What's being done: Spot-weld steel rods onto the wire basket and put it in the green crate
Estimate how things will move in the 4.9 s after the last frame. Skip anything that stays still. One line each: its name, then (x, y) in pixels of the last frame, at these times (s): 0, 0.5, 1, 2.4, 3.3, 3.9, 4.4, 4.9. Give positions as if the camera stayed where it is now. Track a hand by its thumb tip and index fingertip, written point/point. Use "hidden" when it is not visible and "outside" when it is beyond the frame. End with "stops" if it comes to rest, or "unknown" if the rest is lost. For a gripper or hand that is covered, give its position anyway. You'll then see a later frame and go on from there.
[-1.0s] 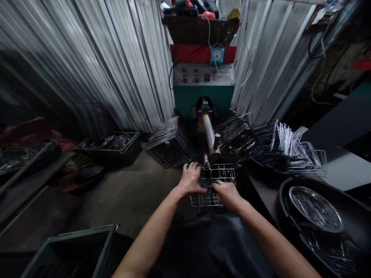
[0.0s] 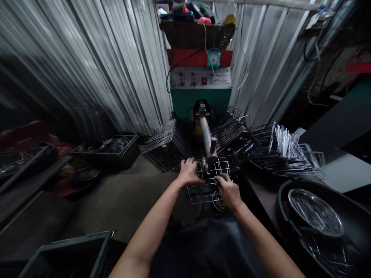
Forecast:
wire basket: (209, 181) (209, 179) (212, 192) (208, 182) (206, 196) (190, 188) (193, 200) (191, 205)
flat wire rack with long rods: hidden hidden hidden hidden (191, 226) outside outside (126, 270)
left hand: (204, 183)/(200, 164) (204, 176)/(200, 161) (204, 196)/(201, 174) (203, 157)/(200, 158) (179, 208)/(178, 212) outside outside outside
right hand: (220, 184)/(214, 178) (226, 215)/(222, 212) (233, 250)/(227, 246) (214, 160)/(214, 161) (216, 179)/(219, 182) (212, 195)/(211, 191) (211, 203)/(215, 198) (207, 206)/(213, 202)

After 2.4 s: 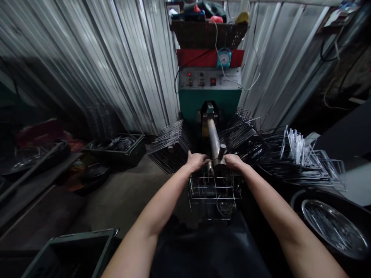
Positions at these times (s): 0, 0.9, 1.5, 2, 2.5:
wire basket: (214, 188) (212, 203) (196, 194) (198, 206) (196, 211)
flat wire rack with long rods: hidden (196, 236) outside outside (127, 272)
left hand: (210, 161)/(206, 162) (184, 216)/(183, 220) outside outside outside
right hand: (221, 165)/(220, 165) (223, 185)/(226, 188) (220, 204)/(218, 199) (217, 212)/(222, 206) (213, 214)/(219, 209)

